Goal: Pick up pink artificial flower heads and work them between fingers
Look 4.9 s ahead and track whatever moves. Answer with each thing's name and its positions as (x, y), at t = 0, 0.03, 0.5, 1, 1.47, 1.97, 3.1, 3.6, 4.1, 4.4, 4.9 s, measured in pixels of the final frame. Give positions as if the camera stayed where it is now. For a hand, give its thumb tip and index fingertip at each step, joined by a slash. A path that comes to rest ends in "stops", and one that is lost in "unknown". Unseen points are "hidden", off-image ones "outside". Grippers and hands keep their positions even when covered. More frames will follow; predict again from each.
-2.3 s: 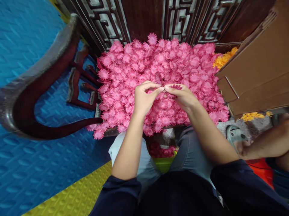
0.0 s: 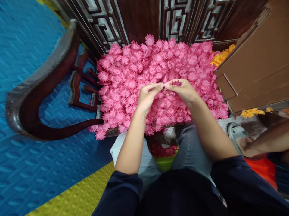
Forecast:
stack of pink artificial flower heads: (174, 85) (174, 85) (173, 87) (172, 86) (172, 87) (171, 88) (172, 93) stops
left hand: (163, 85)/(164, 86) (163, 85)/(164, 85) (161, 86)/(162, 88) (158, 86)/(159, 88) (157, 85)/(159, 87) unknown

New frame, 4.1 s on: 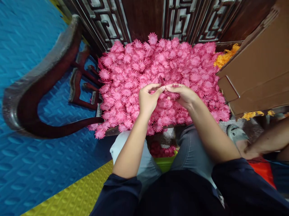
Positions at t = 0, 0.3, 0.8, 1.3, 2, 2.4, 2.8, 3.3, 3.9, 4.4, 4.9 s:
stack of pink artificial flower heads: (173, 94) (174, 93) (174, 93) (174, 93) (175, 92) (173, 93) (175, 92) (175, 88) (179, 89) (176, 89) (174, 90)
left hand: (165, 87)/(163, 86) (164, 86)/(163, 90) (164, 86)/(163, 91) (166, 85)/(164, 90) (162, 83)/(164, 87) (158, 91)/(157, 93) (162, 88)/(163, 90) (166, 86)/(162, 90) (159, 82)/(156, 88) (147, 82)/(143, 80) (159, 83)/(158, 78)
right hand: (165, 89)/(165, 87) (165, 88)/(165, 87) (166, 88)/(166, 87) (166, 87)/(167, 87) (168, 84)/(168, 85) (165, 88)/(166, 89) (167, 85)/(168, 87) (165, 86)/(165, 84) (172, 81)/(172, 80) (170, 82)/(171, 82) (166, 85)/(167, 85)

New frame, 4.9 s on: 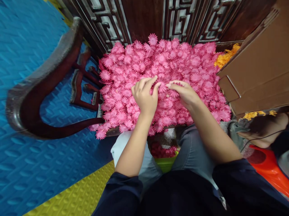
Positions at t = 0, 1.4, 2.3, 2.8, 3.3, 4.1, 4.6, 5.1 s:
left hand: (160, 83)/(158, 78) (161, 84)/(160, 78) (166, 83)/(164, 86) (158, 80)/(158, 86) (137, 76)/(133, 75) (161, 80)/(159, 86) (156, 81)/(152, 76) (167, 85)/(164, 88)
right hand: (166, 86)/(167, 85) (163, 85)/(160, 82) (165, 82)/(165, 89) (162, 85)/(164, 91) (166, 83)/(165, 83) (167, 83)/(168, 84) (168, 82)/(168, 83) (166, 85)/(166, 85)

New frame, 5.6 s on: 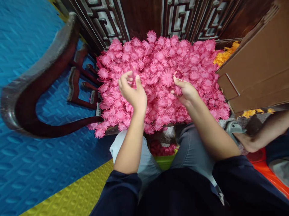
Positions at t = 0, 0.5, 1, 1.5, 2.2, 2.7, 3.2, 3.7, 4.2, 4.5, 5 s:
left hand: (140, 74)/(136, 74) (165, 83)/(163, 83) (143, 74)/(139, 73) (165, 83)/(163, 85) (166, 84)/(165, 83) (166, 81)/(162, 84) (152, 78)/(147, 72) (162, 83)/(161, 85) (150, 75)/(148, 81) (149, 78)/(146, 75) (162, 84)/(161, 87)
right hand: (171, 79)/(171, 79) (166, 84)/(166, 83) (169, 81)/(169, 80) (166, 83)/(166, 83) (167, 84)/(166, 83) (166, 84)/(167, 84) (168, 82)/(169, 82) (165, 84)/(168, 85) (170, 83)/(170, 83) (166, 84)/(169, 85) (163, 84)/(167, 86)

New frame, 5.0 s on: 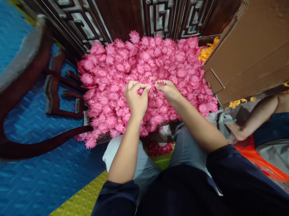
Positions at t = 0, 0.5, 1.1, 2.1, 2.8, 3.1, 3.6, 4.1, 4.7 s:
stack of pink artificial flower heads: (160, 88) (161, 86) (165, 85) (161, 88) (158, 89) (158, 87) (158, 89) stops
left hand: (149, 85)/(148, 88) (147, 83)/(146, 80) (130, 79)/(129, 80) (144, 81)/(144, 82) (147, 82)/(146, 87) (146, 81)/(146, 86) (147, 79)/(147, 83) stops
right hand: (151, 85)/(154, 86) (152, 82)/(156, 84) (158, 82)/(160, 82) (154, 84)/(155, 83) (149, 82)/(151, 84) (147, 86)/(150, 83) (150, 81)/(151, 82) stops

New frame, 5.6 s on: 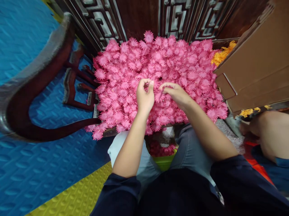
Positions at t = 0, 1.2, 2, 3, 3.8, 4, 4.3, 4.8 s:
stack of pink artificial flower heads: (166, 92) (168, 89) (176, 91) (175, 89) (172, 86) (175, 84) (173, 84) (159, 84)
pink artificial flower head: hidden hidden hidden hidden (160, 83) (146, 77) hidden hidden
left hand: (153, 80)/(152, 84) (158, 79)/(155, 85) (159, 79)/(155, 80) (153, 77)/(151, 83) (163, 83)/(161, 88) (147, 81)/(146, 86) (167, 89)/(163, 92) (157, 85)/(154, 92)
right hand: (161, 91)/(160, 91) (158, 83)/(163, 89) (164, 82)/(168, 85) (164, 76)/(170, 85) (161, 81)/(165, 87) (165, 79)/(168, 86) (164, 79)/(166, 85) (157, 87)/(162, 87)

